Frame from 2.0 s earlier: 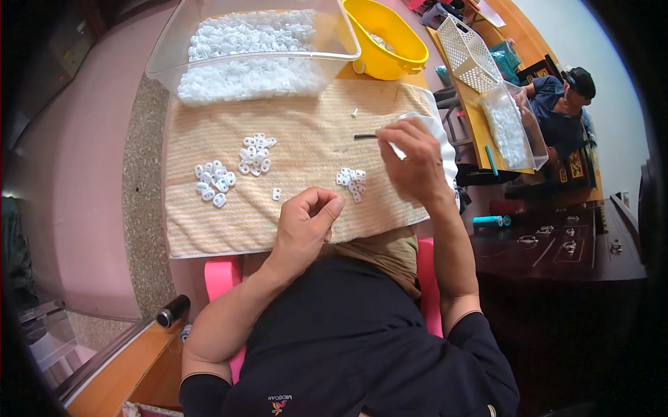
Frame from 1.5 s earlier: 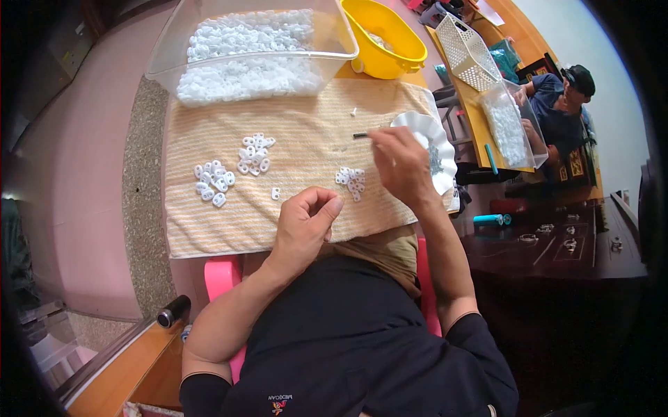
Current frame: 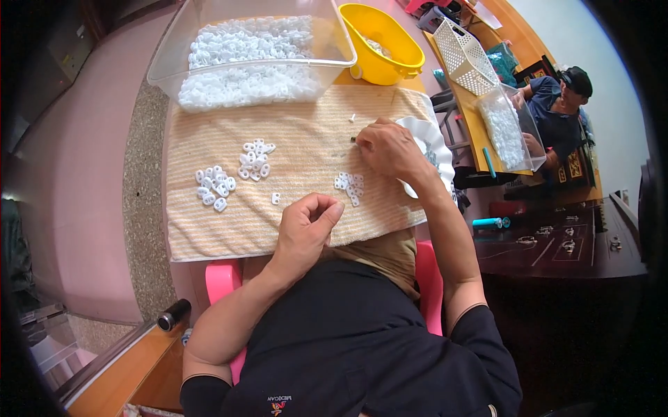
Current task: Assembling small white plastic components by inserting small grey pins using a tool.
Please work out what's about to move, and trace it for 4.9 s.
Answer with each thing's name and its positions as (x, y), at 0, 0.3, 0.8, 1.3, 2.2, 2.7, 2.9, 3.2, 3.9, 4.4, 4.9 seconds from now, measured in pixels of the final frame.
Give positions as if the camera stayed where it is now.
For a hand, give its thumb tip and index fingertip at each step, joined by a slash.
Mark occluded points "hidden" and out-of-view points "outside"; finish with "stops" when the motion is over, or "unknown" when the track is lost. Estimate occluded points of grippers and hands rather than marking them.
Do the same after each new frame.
right hand: (369, 144)/(365, 142) (386, 141)/(381, 136) (450, 141)/(452, 134) (443, 141)/(443, 135) (419, 147)/(414, 142) (451, 137)/(451, 131) (445, 138)/(446, 133) (441, 146)/(442, 142) (426, 150)/(427, 143) (431, 146)/(431, 142) (432, 140)/(433, 135)

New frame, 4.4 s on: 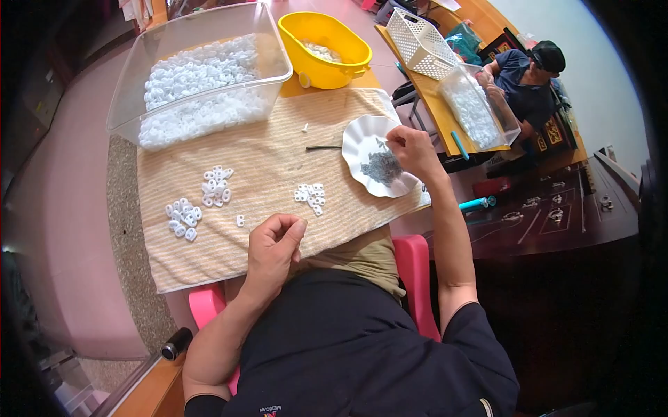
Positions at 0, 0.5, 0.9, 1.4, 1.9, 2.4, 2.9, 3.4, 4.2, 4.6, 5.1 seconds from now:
left hand: (303, 222)/(305, 226) (302, 221)/(304, 225) (305, 224)/(303, 225) (294, 217)/(293, 215) (293, 218)/(295, 208) (295, 219)/(297, 209) (293, 218)/(295, 208) (296, 220)/(298, 207) (297, 220)/(299, 210) stops
right hand: (392, 141)/(392, 137) (391, 134)/(391, 130) (389, 141)/(389, 136) (372, 154)/(371, 148) (319, 172)/(315, 164) (309, 167)/(304, 161) (314, 199)/(313, 195) (309, 213)/(305, 209) (308, 212)/(306, 209) (310, 214)/(307, 212) (310, 216)/(308, 217)

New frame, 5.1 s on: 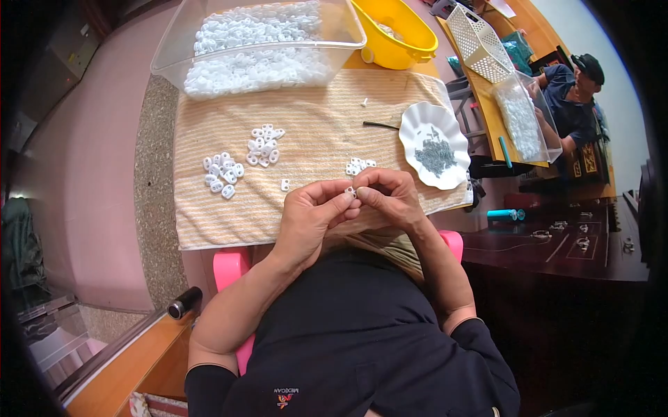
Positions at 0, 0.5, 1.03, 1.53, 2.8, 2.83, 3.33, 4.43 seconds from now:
small white plastic insert: (350, 192) (350, 194) (350, 194) (350, 191) (365, 202) (366, 203) (369, 216) (361, 198)
pile of white oval plastic pieces: (222, 174) (222, 174) (222, 174) (222, 174) (222, 174) (222, 174) (215, 176) (277, 169)
pile of white oval plastic pieces: (263, 146) (263, 146) (263, 146) (263, 146) (263, 146) (263, 146) (263, 146) (276, 152)
left hand: (350, 195)/(354, 185) (350, 197)/(354, 184) (350, 197)/(353, 186) (349, 195)/(352, 184) (360, 205)/(365, 194) (360, 206)/(365, 194) (362, 227)/(367, 208) (353, 204)/(357, 190)
right hand: (360, 192)/(356, 193) (359, 192)/(356, 197) (358, 192)/(354, 196) (363, 193)/(357, 189) (346, 171)/(344, 165) (338, 170)/(335, 162) (226, 208)/(207, 187) (280, 172)/(270, 162)

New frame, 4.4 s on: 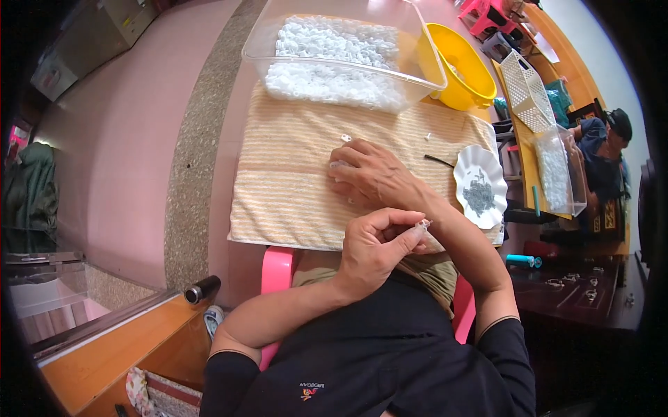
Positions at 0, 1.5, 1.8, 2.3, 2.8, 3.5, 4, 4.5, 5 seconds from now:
small white plastic insert: (425, 224) (415, 222) (414, 218) (393, 198) (380, 189) (384, 192) (388, 198) (394, 195) (402, 197)
pile of white oval plastic pieces: (344, 182) (384, 191) (389, 175) stops
pile of white oval plastic pieces: (350, 167) (389, 178) hidden hidden hidden hidden hidden hidden hidden
left hand: (418, 229)/(422, 216) (408, 225)/(413, 213) (407, 224)/(409, 212) (387, 203)/(388, 190) (375, 193)/(376, 182) (381, 197)/(381, 185) (386, 199)/(386, 190) (391, 196)/(391, 187) (399, 199)/(399, 190)
right hand: (346, 186)/(338, 174) (377, 182)/(372, 168) (353, 161)/(346, 150) (412, 169)/(408, 159) (407, 192)/(403, 182) (407, 193)/(407, 184) (412, 194)/(411, 179) (415, 200)/(413, 180) (420, 204)/(417, 185)

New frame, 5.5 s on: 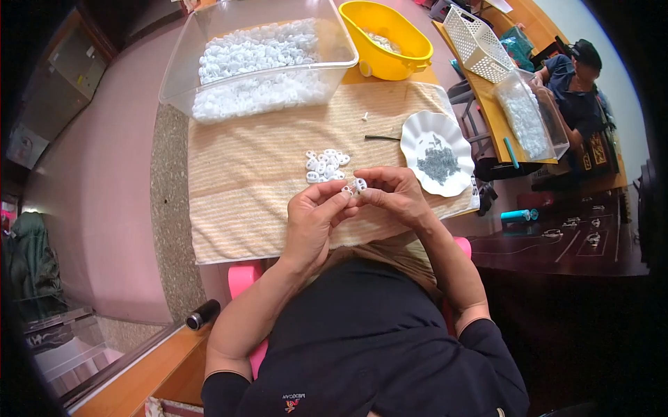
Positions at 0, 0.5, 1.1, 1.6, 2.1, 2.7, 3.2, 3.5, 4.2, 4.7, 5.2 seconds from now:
white oval plastic shell: (360, 185) (359, 188) (360, 192) (361, 193) (360, 194) (360, 196) (358, 197) (357, 198) (359, 199) stops
right hand: (364, 193)/(356, 176) (365, 197)/(354, 180) (365, 199)/(355, 182) (366, 201)/(355, 183) (366, 201)/(354, 185) (364, 204)/(353, 187) (362, 207)/(351, 190) (362, 208)/(351, 191) (364, 209)/(354, 191) (365, 219)/(355, 199) (363, 207)/(363, 198)

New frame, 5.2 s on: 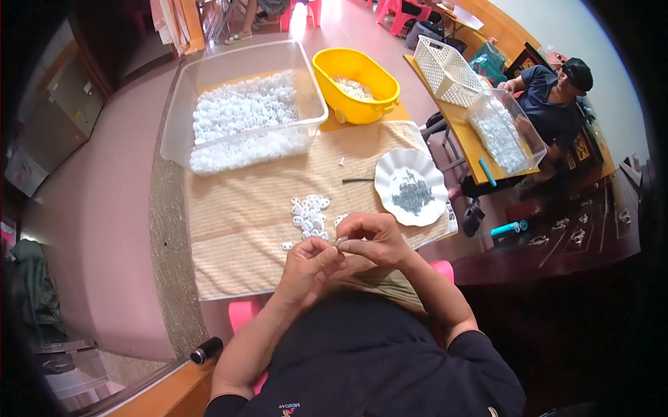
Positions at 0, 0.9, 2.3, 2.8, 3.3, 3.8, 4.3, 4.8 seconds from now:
left hand: (332, 250)/(330, 251) (337, 258)/(334, 257) (271, 302)/(268, 294) (267, 304)/(264, 290) (271, 302)/(268, 288) (267, 301)/(264, 287) stops
right hand: (343, 245)/(342, 237) (392, 204)/(393, 200) (354, 267)/(357, 258) (358, 267)/(361, 260) (362, 264)/(366, 258) stops

